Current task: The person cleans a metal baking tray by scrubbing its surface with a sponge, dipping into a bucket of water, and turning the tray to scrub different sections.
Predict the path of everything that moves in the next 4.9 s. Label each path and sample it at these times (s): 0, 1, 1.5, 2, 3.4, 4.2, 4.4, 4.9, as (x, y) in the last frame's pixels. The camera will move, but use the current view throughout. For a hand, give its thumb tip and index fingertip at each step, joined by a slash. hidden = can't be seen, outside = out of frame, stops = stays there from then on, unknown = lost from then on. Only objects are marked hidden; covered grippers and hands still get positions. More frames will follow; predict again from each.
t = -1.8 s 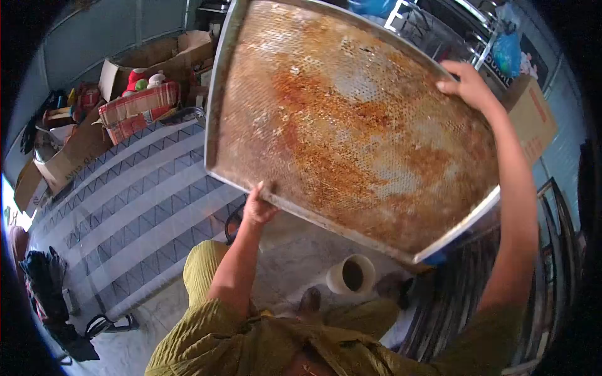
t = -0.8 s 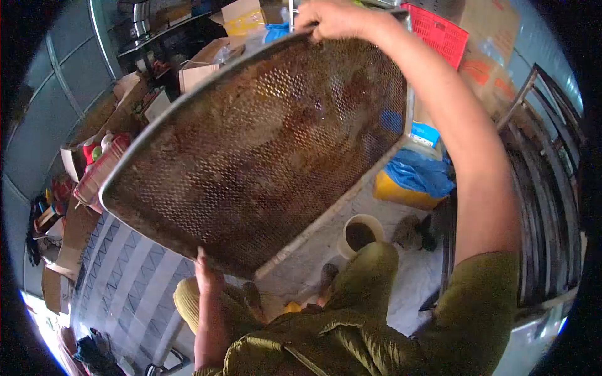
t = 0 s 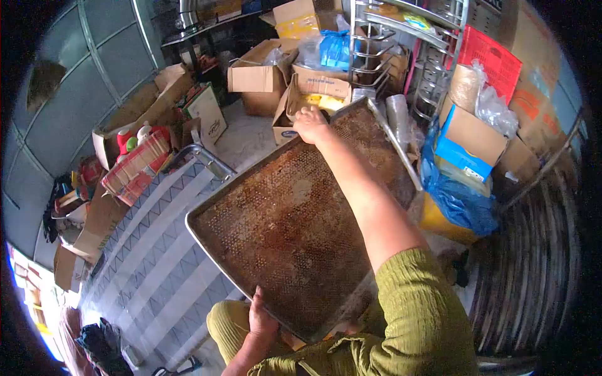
rusty perforated metal baking tray: (299, 216) (320, 244) (314, 242) (315, 244) (303, 247) (277, 241) (278, 238) (281, 239)
green scouring pad: hidden (377, 233) (287, 307) (338, 279) (308, 214) (203, 206) (204, 208) (246, 265)
left hand: (255, 289)/(270, 279) (246, 272)/(268, 264) (247, 270)/(265, 260) (246, 270)/(262, 263) (236, 267)/(251, 261) (241, 266)/(230, 254) (238, 265)/(229, 254) (228, 266)/(233, 255)
right hand: (302, 128)/(302, 127) (376, 232)/(379, 219) (313, 322)/(303, 315) (344, 301)/(339, 299) (311, 231)/(311, 219) (213, 214)/(206, 205) (216, 228)/(211, 222) (259, 278)/(246, 268)

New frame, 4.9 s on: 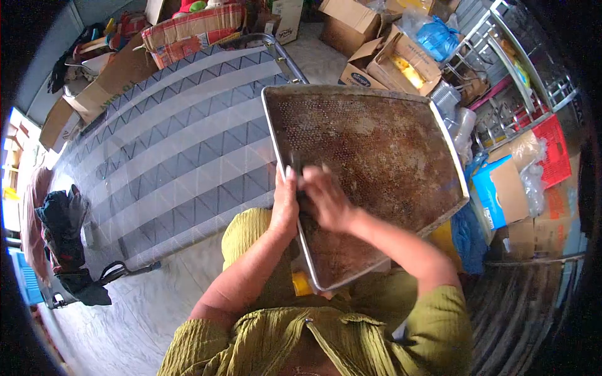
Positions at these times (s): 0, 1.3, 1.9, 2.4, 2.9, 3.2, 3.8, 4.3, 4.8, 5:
rusty perforated metal baking tray: (365, 169) (368, 172) (372, 171) (375, 179) (371, 176) (377, 181) (381, 180) (382, 180) stops
green scouring pad: (301, 179) (292, 143) (286, 99) (397, 161) (306, 138) (395, 139) (352, 208) (458, 190) (444, 213) (413, 231)
left hand: (290, 171)/(290, 160) (293, 172)/(286, 159) (292, 170)/(285, 158) (305, 181)/(293, 162) (285, 173)/(283, 165) (306, 179)/(295, 163) (299, 186)/(293, 165) (306, 184)/(299, 166) stops
right hand: (307, 199)/(302, 181) (307, 166)/(307, 156) (290, 116)/(293, 116) (401, 178)/(400, 172) (307, 169)/(307, 155) (395, 156)/(394, 151) (370, 230)/(364, 221) (453, 197)/(457, 194) (426, 221)/(428, 221) (389, 248)/(392, 243)

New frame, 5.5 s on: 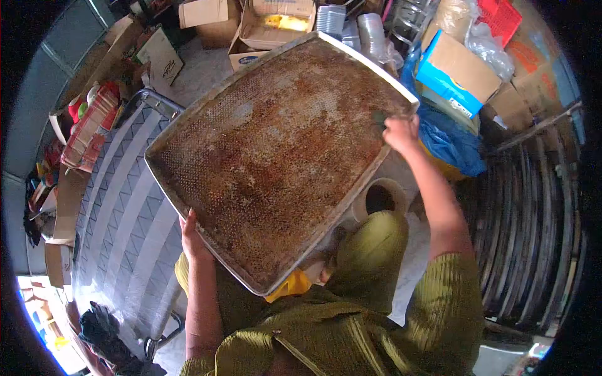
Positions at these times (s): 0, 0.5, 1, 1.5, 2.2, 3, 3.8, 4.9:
rusty perforated metal baking tray: (275, 158) (278, 156) (280, 157) (281, 155) (283, 152) (283, 153) (266, 166) (287, 157)
green scouring pad: (381, 119) (382, 130) (354, 145) (387, 109) (291, 146) (295, 149) (219, 222) (288, 181)
right hand: (387, 133)/(389, 130) (364, 146)/(373, 155) (351, 158)/(364, 144) (379, 117)/(393, 111) (305, 153)/(308, 148) (275, 174)/(277, 160) (245, 233)/(232, 226) (311, 191)/(294, 182)

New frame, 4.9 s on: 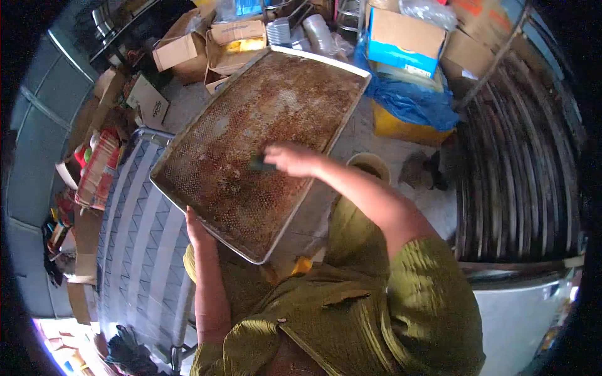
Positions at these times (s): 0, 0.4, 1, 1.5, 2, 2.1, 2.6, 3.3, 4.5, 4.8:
rusty perforated metal baking tray: (259, 149) (266, 147) (272, 142) (269, 143) (273, 142) (272, 144) (264, 145) (265, 142) stops
green scouring pad: (261, 164) (353, 118) hidden hidden hidden hidden hidden hidden hidden hidden
right hand: (281, 168)/(266, 165) (359, 114)/(356, 109) (362, 180)/(363, 170) (357, 177)/(359, 174) (350, 188)/(353, 183) (349, 185)/(353, 182) (356, 185)/(361, 180) (355, 180)/(358, 181) (362, 146)/(366, 137) (373, 134)/(377, 125)

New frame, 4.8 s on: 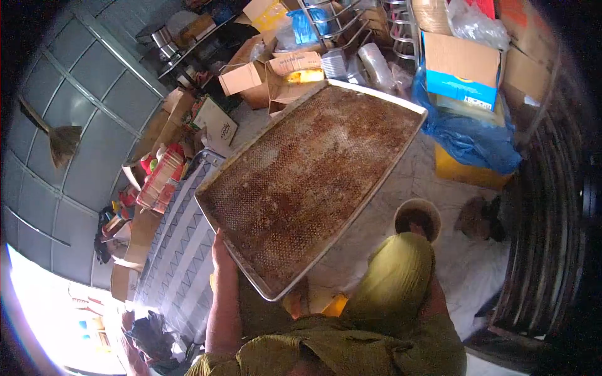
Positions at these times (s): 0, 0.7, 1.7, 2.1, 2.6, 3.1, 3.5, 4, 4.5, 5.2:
rusty perforated metal baking tray: (306, 180) (303, 180) (302, 181) (300, 182) (297, 183) (292, 185) (293, 187) (289, 192) (283, 196) (279, 200)
right hand: (431, 175)/(435, 165) (417, 199)/(421, 189) (382, 223)/(385, 213) (415, 220)/(415, 212) (416, 212)/(418, 204) (414, 209)/(419, 201) (413, 206)/(419, 205) (418, 202)/(417, 206) (409, 215)/(412, 218) (386, 150)/(385, 156)

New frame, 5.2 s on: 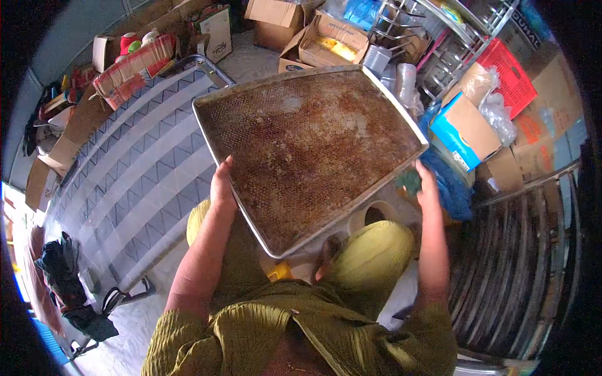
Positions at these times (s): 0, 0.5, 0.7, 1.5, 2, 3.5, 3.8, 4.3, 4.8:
rusty perforated metal baking tray: (306, 152) (300, 153) (296, 153) (296, 150) (290, 148) (302, 149) (302, 146) (298, 151) (296, 155)
green scouring pad: (408, 180) (357, 151) (358, 140) (377, 140) (246, 190) (275, 118) (284, 109) (391, 153) (310, 189)
right hand: (417, 162)/(410, 166) (354, 149)/(363, 137) (349, 141)/(359, 137) (362, 143)/(366, 137) (259, 215)/(249, 202) (274, 140)/(273, 139) (287, 125)/(283, 119) (377, 158)/(385, 159) (321, 209)/(316, 201)

